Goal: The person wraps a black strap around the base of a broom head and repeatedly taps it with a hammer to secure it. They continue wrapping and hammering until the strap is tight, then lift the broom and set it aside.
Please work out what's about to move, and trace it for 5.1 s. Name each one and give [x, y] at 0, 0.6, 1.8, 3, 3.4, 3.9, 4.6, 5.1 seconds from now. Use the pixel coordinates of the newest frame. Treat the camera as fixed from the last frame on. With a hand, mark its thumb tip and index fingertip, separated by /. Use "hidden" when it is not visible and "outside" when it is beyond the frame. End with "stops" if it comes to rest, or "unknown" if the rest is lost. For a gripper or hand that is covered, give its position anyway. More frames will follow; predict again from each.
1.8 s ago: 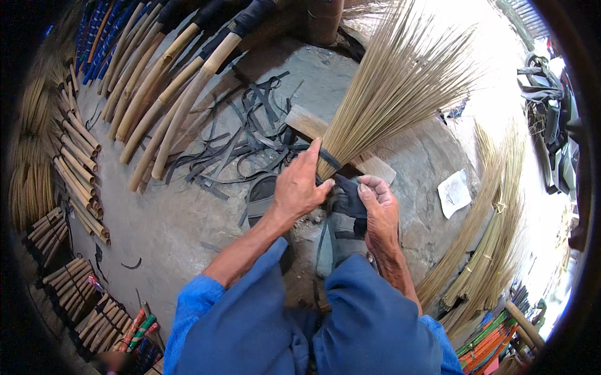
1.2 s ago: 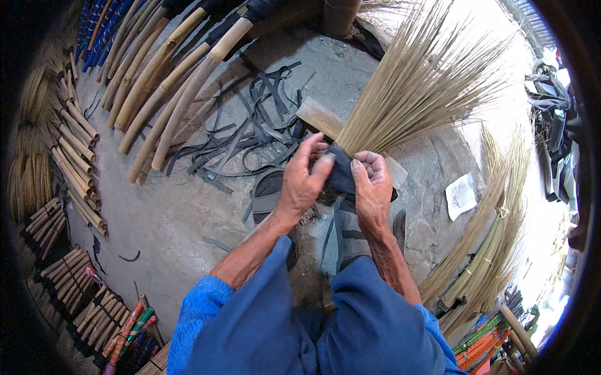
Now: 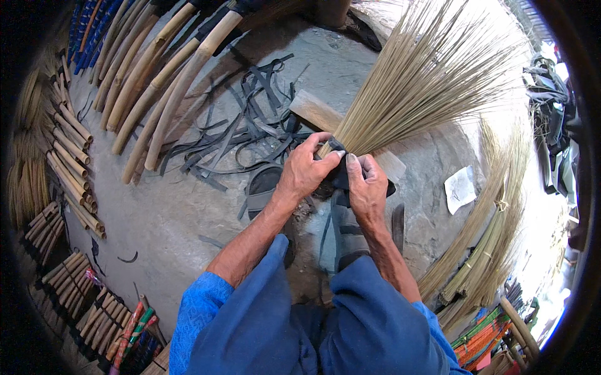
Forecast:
wide black strap: [339, 171] [338, 181] [374, 180] [373, 181] [370, 177] [347, 174] [341, 179] [372, 177]
left hand: [337, 154]/[329, 139] [330, 148]/[325, 136] [331, 149]/[324, 136] [333, 151]/[326, 137] [342, 157]/[331, 132] [346, 161]/[332, 133] [342, 162]/[341, 151] [342, 157]/[341, 147]
right hand: [350, 156]/[350, 168] [346, 202]/[349, 197] [451, 198]/[455, 196] [460, 195]/[460, 193] [401, 171]/[401, 169] [356, 160]/[360, 157] [346, 162]/[352, 158] [389, 168]/[390, 158]

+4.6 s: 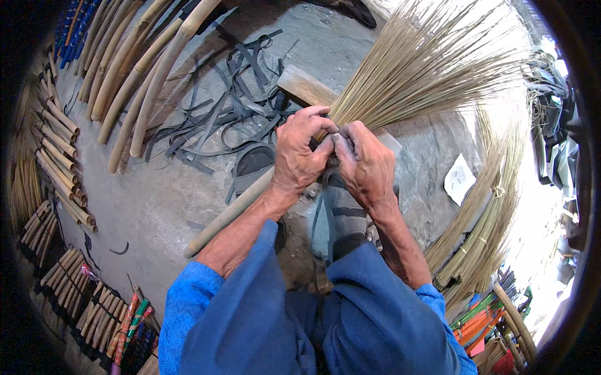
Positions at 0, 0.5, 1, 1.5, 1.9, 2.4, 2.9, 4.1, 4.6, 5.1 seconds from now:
straw broom with bamboo handle: [362, 105] [362, 106] [363, 106] [364, 104] [365, 101] [365, 98] [362, 100] [361, 99] [344, 107] [338, 105]
wide black strap: [332, 157] [365, 156] [369, 163] [361, 159] [343, 153] [353, 156] [346, 154] [345, 149] [331, 156] [331, 169]
hammer with black handle: [393, 247] [393, 247] [369, 239] [386, 224] [369, 165] [380, 160] [365, 158] [398, 187] [390, 210] [386, 210]
left hand: [333, 140]/[332, 128] [334, 134]/[332, 124] [332, 131]/[330, 122] [335, 132]/[332, 124] [336, 132]/[331, 122] [336, 133]/[332, 121] [344, 141]/[326, 108] [335, 147]/[312, 113] [309, 160]/[287, 140] [308, 155]/[286, 140]
right hand: [338, 139]/[344, 136] [384, 146]/[385, 136] [368, 262]/[376, 253] [380, 249]/[386, 243] [371, 191]/[376, 179] [380, 188]/[383, 172] [371, 188]/[376, 176] [387, 210]/[391, 206] [383, 212]/[395, 195] [368, 221]/[372, 211]

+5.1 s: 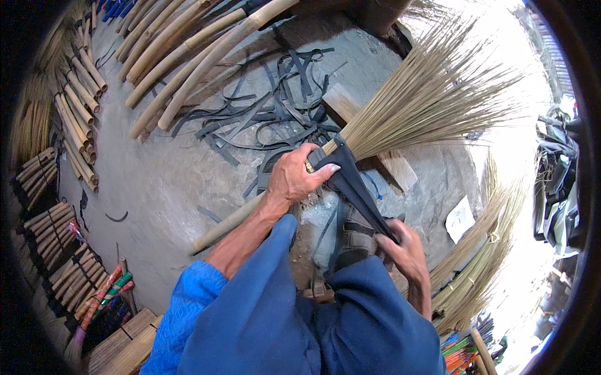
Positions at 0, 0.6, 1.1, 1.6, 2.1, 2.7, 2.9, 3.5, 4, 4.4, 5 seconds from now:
straw broom with bamboo handle: [372, 129] [376, 129] [376, 128] [377, 127] [373, 126] [367, 107] [379, 129] [374, 125] [372, 123] [374, 124] [379, 127]
wide black strap: [353, 186] [368, 170] [361, 177] [349, 176] [355, 167] [334, 142] [338, 160] [343, 164] [341, 160] [341, 157] [350, 164]
left hand: [336, 168]/[317, 150] [340, 164]/[321, 146] [344, 163]/[321, 151] [338, 167]/[320, 150] [337, 166]/[319, 152] [328, 164]/[318, 126] [333, 176]/[325, 140] [322, 169]/[321, 151] [311, 162]/[308, 151] [331, 171]/[323, 134] [322, 174]/[321, 165]
right hand: [377, 239]/[381, 231] [402, 193]/[393, 181] [413, 250]/[412, 240] [389, 233]/[400, 211] [376, 163]/[373, 165] [348, 146]/[351, 158] [353, 155]/[357, 172] [363, 171]/[358, 184] [368, 163]/[366, 168] [357, 155]/[349, 164] [377, 171]/[372, 175]

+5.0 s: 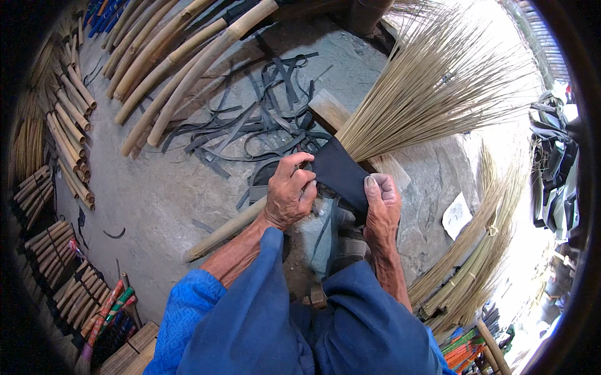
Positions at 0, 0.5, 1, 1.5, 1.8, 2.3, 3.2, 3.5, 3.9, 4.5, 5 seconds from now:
straw broom with bamboo handle: [368, 131] [370, 139] [371, 136] [367, 131] [365, 131] [367, 127] [369, 127] [365, 121] stops
wide black strap: [340, 172] [337, 167] [333, 167] [335, 173] [334, 166] [333, 153] [342, 171] [330, 149] [336, 150] [327, 143] [330, 145]
left hand: [312, 183]/[311, 174] [326, 184]/[316, 156] [333, 184]/[323, 151] [330, 172]/[308, 141] [327, 176]/[310, 143] [344, 150]/[323, 142] [325, 130]/[319, 130] [321, 118]/[316, 123] [323, 123]/[319, 123] [336, 141]/[323, 126] [340, 150]/[325, 126]
right hand: [368, 176]/[364, 180] [354, 168]/[354, 178] [342, 164]/[348, 178] [355, 176]/[355, 189] [355, 167]/[354, 183] [349, 160]/[349, 174] [353, 158]/[349, 165] [340, 150]/[345, 164] [344, 146]/[344, 157] [346, 147]/[342, 157] [349, 162]/[347, 175]

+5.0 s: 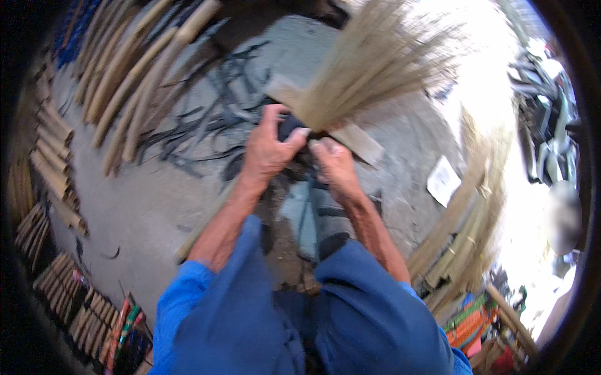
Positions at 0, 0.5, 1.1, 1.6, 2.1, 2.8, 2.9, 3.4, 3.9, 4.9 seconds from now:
wide black strap: [292, 128] [283, 132] [286, 132] [294, 129] [297, 129] [299, 130] [298, 131] [298, 131] [299, 137] [302, 126]
left hand: [302, 130]/[284, 110] [296, 133]/[282, 112] [298, 134]/[284, 110] [306, 134]/[290, 112] [308, 135]/[292, 111] [312, 136]/[295, 111] [312, 136]/[295, 111] [311, 136]/[295, 111] [311, 136]/[303, 118] [314, 128]/[312, 118]
right hand: [315, 142]/[316, 155] [431, 190]/[430, 190] [434, 188]/[438, 186] [436, 181]/[436, 178] [341, 137]/[342, 137] [319, 131]/[326, 134] [318, 131]/[325, 134] [316, 133]/[324, 135] [314, 133]/[325, 134] [365, 231]/[378, 218]

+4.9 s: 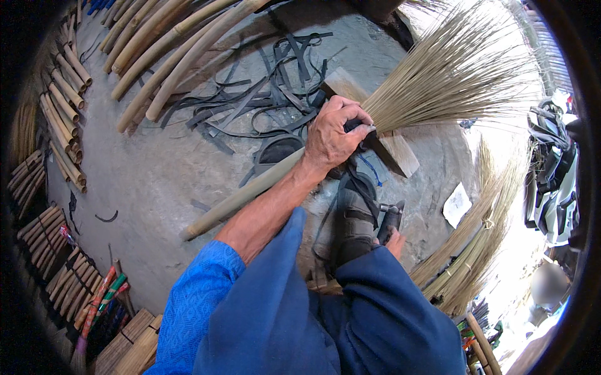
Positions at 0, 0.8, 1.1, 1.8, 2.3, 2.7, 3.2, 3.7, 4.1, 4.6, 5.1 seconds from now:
straw broom with bamboo handle: [393, 103] [391, 102] [390, 100] [391, 99] [391, 100] [387, 98] [390, 95] [390, 100] [383, 105] [384, 112] [384, 111]
wide black strap: [355, 126] [354, 123] [354, 122] [353, 123] [357, 121] [355, 118] [356, 119] [357, 121] [345, 128] [346, 139] [350, 144]
hammer with black handle: [389, 223] [406, 182] [402, 149] [401, 152] [424, 169] [420, 168] [398, 147] [394, 149] [402, 212] hidden hidden
left hand: [367, 130]/[366, 120] [368, 129]/[365, 119] [367, 127]/[366, 118] [367, 130]/[362, 113] [369, 132]/[358, 104] [366, 128]/[351, 100] [366, 131]/[349, 99] [366, 132]/[350, 99] [349, 147]/[333, 117] [332, 162]/[334, 120] [335, 151]/[336, 116]
right hand: [377, 239]/[392, 228] [392, 196]/[401, 191] [399, 176]/[407, 166] [404, 183]/[410, 166] [405, 182]/[413, 170] [394, 177]/[404, 163] [395, 172]/[405, 156] [399, 178]/[403, 165] [395, 226]/[398, 225] [367, 173]/[371, 165] [353, 177]/[351, 191]

